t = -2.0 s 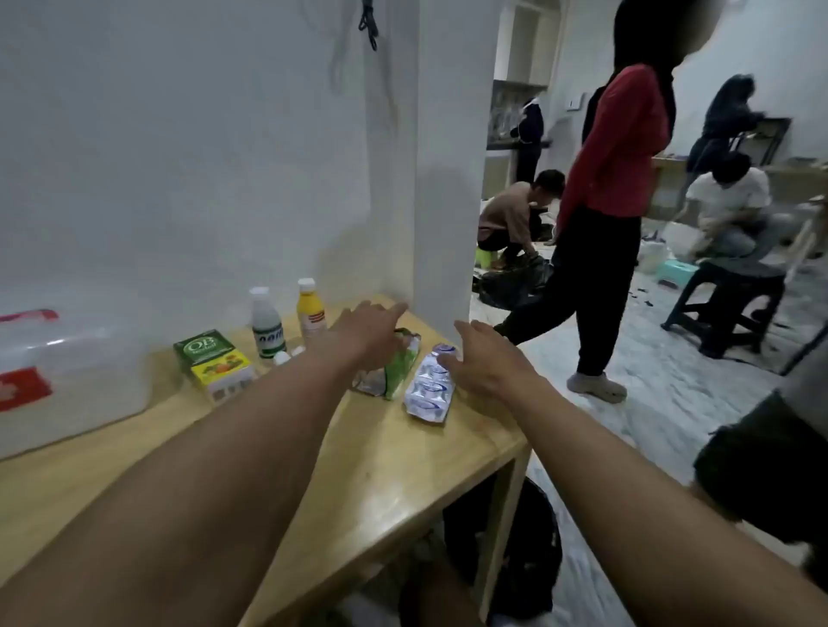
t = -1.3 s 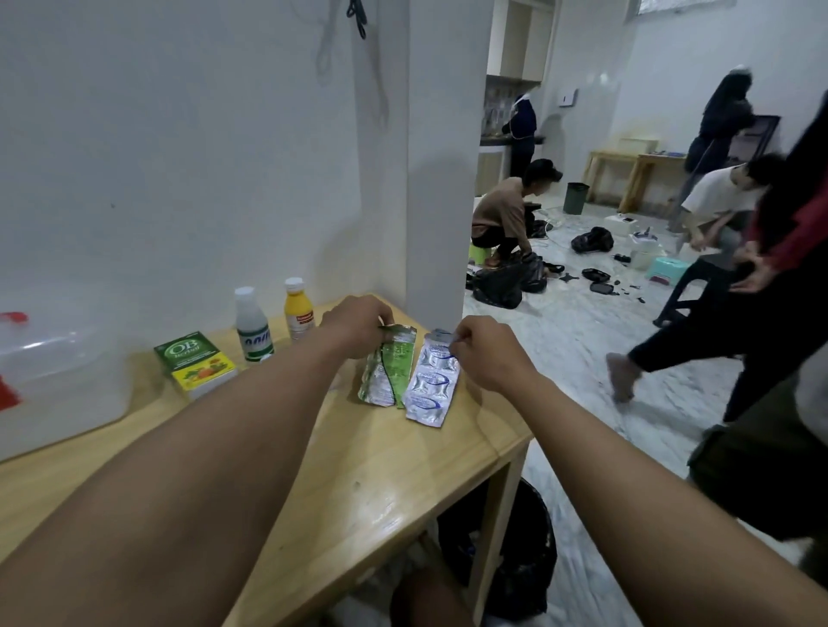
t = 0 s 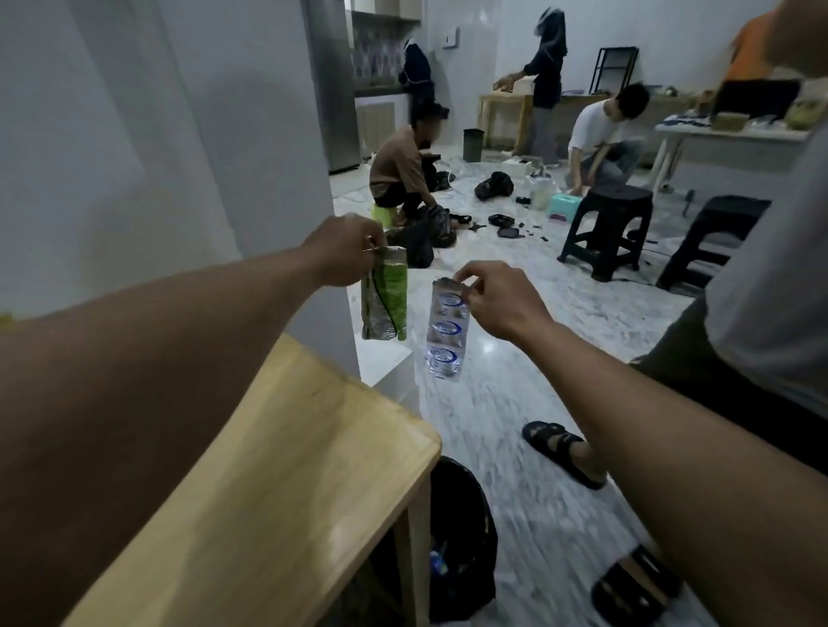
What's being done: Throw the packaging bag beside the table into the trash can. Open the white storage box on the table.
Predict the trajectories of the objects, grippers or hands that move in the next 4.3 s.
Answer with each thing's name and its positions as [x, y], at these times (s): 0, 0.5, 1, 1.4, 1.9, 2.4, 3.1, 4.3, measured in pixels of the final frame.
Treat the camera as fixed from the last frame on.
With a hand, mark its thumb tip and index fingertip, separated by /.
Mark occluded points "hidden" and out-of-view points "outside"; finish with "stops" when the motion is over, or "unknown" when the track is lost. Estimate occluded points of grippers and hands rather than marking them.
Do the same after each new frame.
green foil packet: [384, 295] [415, 353] [426, 407] hidden hidden hidden hidden hidden
silver and blue foil packet: [448, 328] [445, 432] [448, 516] hidden hidden hidden hidden hidden
left hand: [382, 257]/[382, 253] [417, 321]/[416, 313] [422, 380]/[430, 373] [421, 337]/[410, 327] [295, 263]/[285, 230] outside unknown
right hand: [467, 291]/[452, 284] [461, 403]/[451, 402] [474, 414]/[460, 412] [461, 346]/[466, 337] [355, 268]/[369, 255] outside outside outside

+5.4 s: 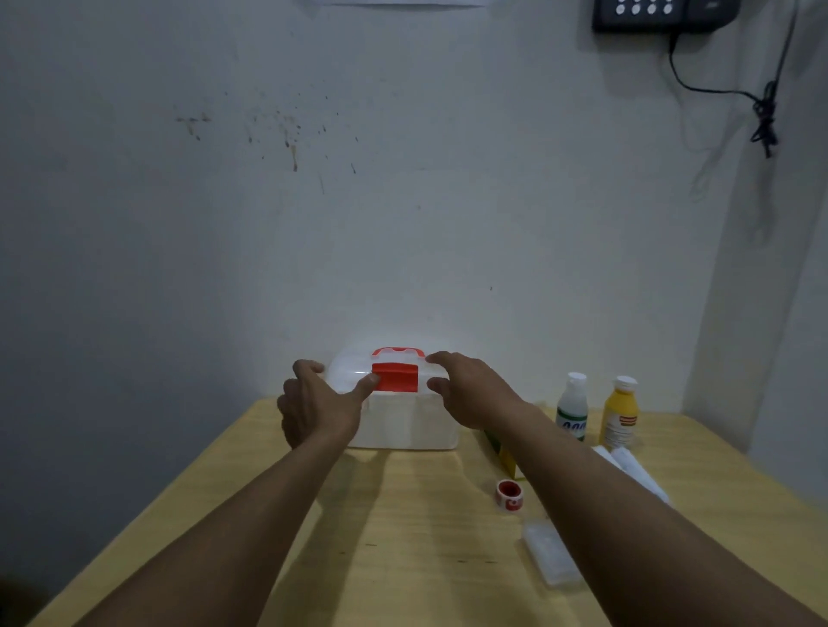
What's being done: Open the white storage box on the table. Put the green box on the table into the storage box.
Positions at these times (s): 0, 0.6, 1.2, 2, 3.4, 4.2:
green and yellow carton: [505, 454] [505, 454] [505, 454] [505, 454] [501, 426] [456, 371]
left hand: [373, 374]/[321, 369] [374, 354]/[323, 338] [329, 346]/[331, 313] [348, 349]/[331, 308] [396, 403]/[387, 371] [370, 398]/[369, 375]
right hand: [431, 378]/[429, 353] [436, 370]/[461, 345] [447, 327]/[469, 318] [445, 363]/[467, 324] [511, 441]/[517, 418] [481, 347]/[469, 340]

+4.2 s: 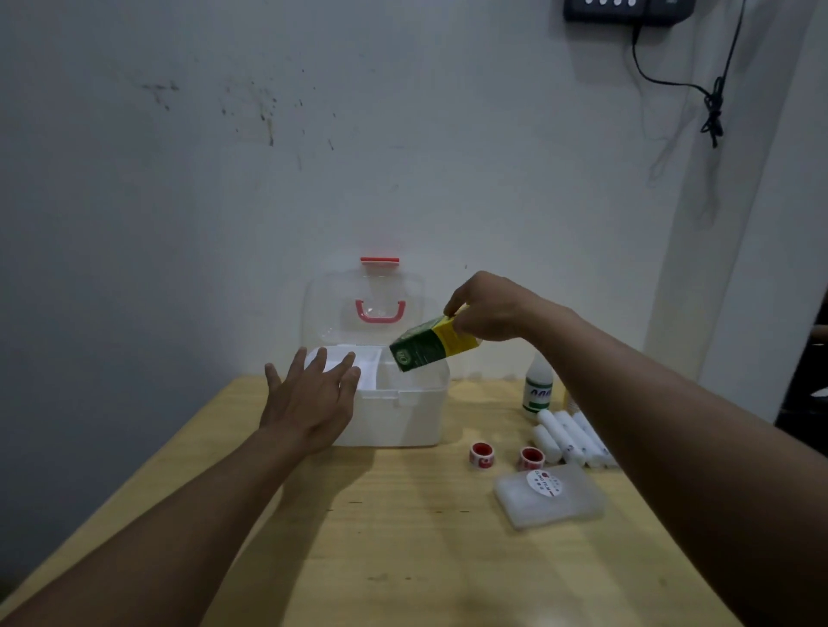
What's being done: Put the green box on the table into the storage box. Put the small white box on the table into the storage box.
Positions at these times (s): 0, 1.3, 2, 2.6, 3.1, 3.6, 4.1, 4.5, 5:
green and yellow carton: [433, 343] [387, 382] stops
small translucent white case: [549, 495] [549, 495] [549, 495] [549, 495] [549, 495] [549, 495] [549, 495] [522, 514] [497, 438]
left hand: [352, 368]/[350, 348] [335, 365]/[336, 348] [337, 365]/[345, 354] [339, 367]/[346, 359] [381, 368]/[379, 348] [398, 394]/[381, 354] [401, 399]/[381, 358] [397, 397]/[381, 359] [371, 376]/[364, 349]
right hand: [458, 319]/[445, 313] [360, 340]/[375, 337] [354, 327]/[363, 326] [355, 317]/[375, 325] [392, 324]/[403, 344] [452, 400]/[470, 394] [517, 502]/[514, 481] [545, 505]/[501, 472] [520, 463]/[507, 416]

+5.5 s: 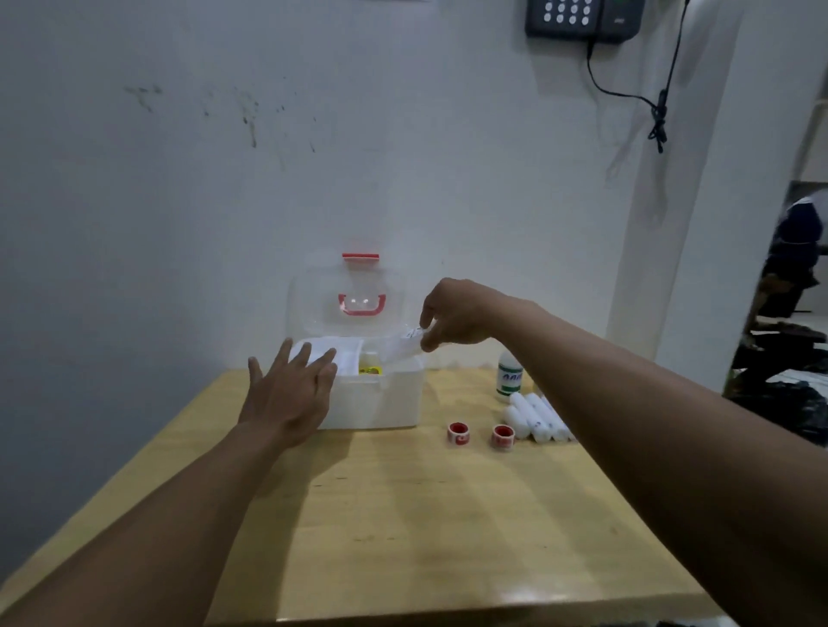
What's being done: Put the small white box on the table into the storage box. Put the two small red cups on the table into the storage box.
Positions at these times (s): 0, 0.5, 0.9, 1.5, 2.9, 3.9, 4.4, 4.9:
small translucent white case: [395, 346] [391, 362] [389, 367] hidden hidden hidden hidden hidden
small red and white cup-like roll: [502, 437] [502, 437] [502, 437] [502, 437] [502, 437] [502, 437] [500, 441] [511, 418]
left hand: [328, 363]/[331, 344] [325, 364]/[329, 349] [309, 356]/[316, 345] [307, 359]/[313, 349] [307, 359]/[313, 345] [465, 419]/[461, 385] [471, 439]/[463, 438] [469, 432]/[463, 412]
right hand: [421, 347]/[426, 330] [390, 366]/[392, 353] [370, 356]/[379, 357] [333, 333]/[348, 331] [341, 320]/[348, 330] [486, 407]/[488, 386] [503, 436]/[509, 450] [501, 423]/[504, 407]

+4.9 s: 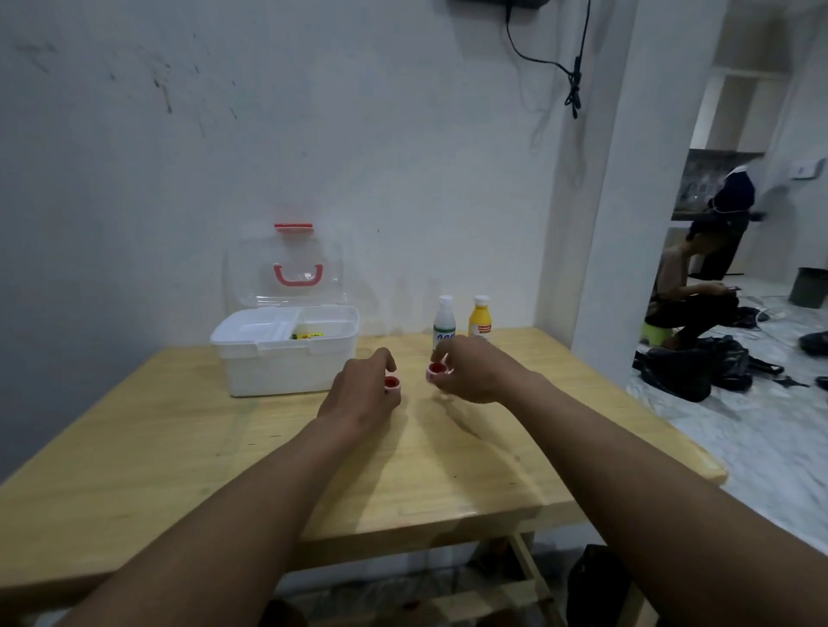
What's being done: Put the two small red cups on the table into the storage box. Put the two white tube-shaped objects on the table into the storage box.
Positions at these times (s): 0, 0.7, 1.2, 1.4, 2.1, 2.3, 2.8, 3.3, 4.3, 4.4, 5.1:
small red and white cup-like roll: [391, 385] [304, 295] [249, 302] [250, 311] [248, 327] [246, 326] stops
small red and white cup-like roll: [439, 372] [360, 298] [301, 291] [288, 301] [263, 314] stops
short white bandage roll: hidden [444, 375] [444, 375] [444, 375] [444, 375] [444, 375] [444, 375] [444, 375] [448, 380] [444, 381] [420, 364]
left hand: [397, 386]/[392, 369] [311, 295]/[305, 287] [259, 300]/[246, 292] [257, 309]/[245, 301] [251, 318]/[242, 315] [246, 316]/[240, 315] [254, 300]/[246, 297] [350, 292]/[344, 277] [443, 371]/[446, 373] [441, 364]/[439, 376] [419, 365]/[413, 361]
right hand: [427, 376]/[432, 363] [350, 294]/[358, 291] [287, 291]/[298, 285] [276, 300]/[287, 296] [253, 319]/[266, 308] [260, 319]/[266, 310] [287, 299]/[288, 290] [391, 289]/[388, 280] [468, 367]/[471, 373] [465, 366]/[462, 365] [443, 370]/[453, 363]

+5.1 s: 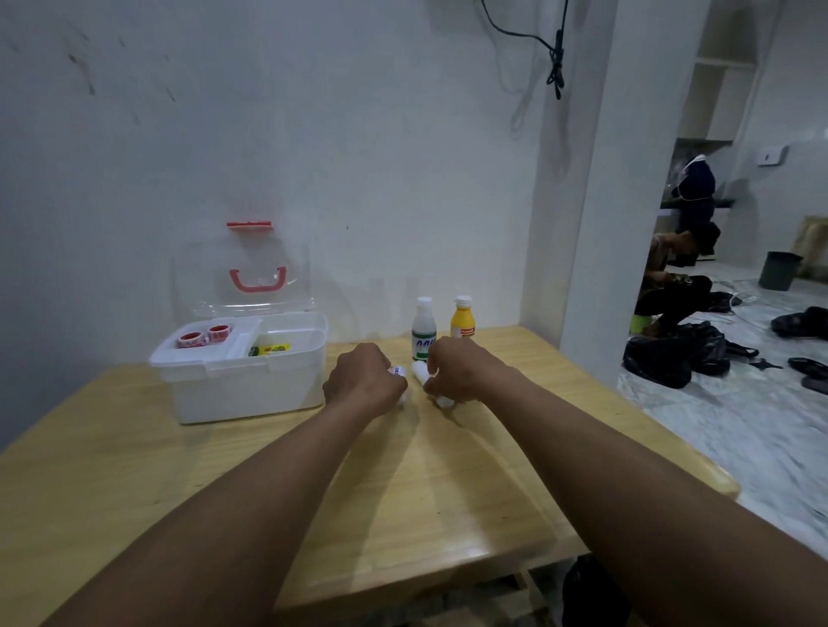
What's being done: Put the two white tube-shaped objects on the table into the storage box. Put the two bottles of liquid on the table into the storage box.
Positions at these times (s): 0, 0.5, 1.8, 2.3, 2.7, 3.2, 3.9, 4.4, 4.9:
short white bandage roll: [397, 378] [345, 325] hidden hidden hidden [187, 356] stops
long white bandage roll: [431, 384] [394, 326] hidden hidden hidden [234, 344] stops
white bottle with green label: [423, 330] [423, 330] [423, 330] [423, 330] [423, 330] [423, 330] [428, 335] [425, 332] [407, 289]
yellow bottle with white cap: [462, 319] [462, 319] [462, 319] [462, 319] [462, 319] [462, 319] [463, 328] [464, 327] [450, 292]
left hand: [396, 379]/[389, 375] [352, 329]/[346, 325] [185, 343]/[190, 336] [186, 343]/[193, 338] [228, 308]/[236, 301] [383, 291]/[383, 264] [433, 310]/[433, 290] [428, 305]/[429, 290] [409, 259]/[408, 238]
right hand: [424, 382]/[435, 373] [395, 318]/[410, 325] [205, 330]/[236, 326] [236, 327]/[242, 336] [295, 307]/[292, 300] [437, 286]/[431, 261] [464, 305]/[457, 293] [464, 301]/[459, 288] [449, 263]/[446, 247]

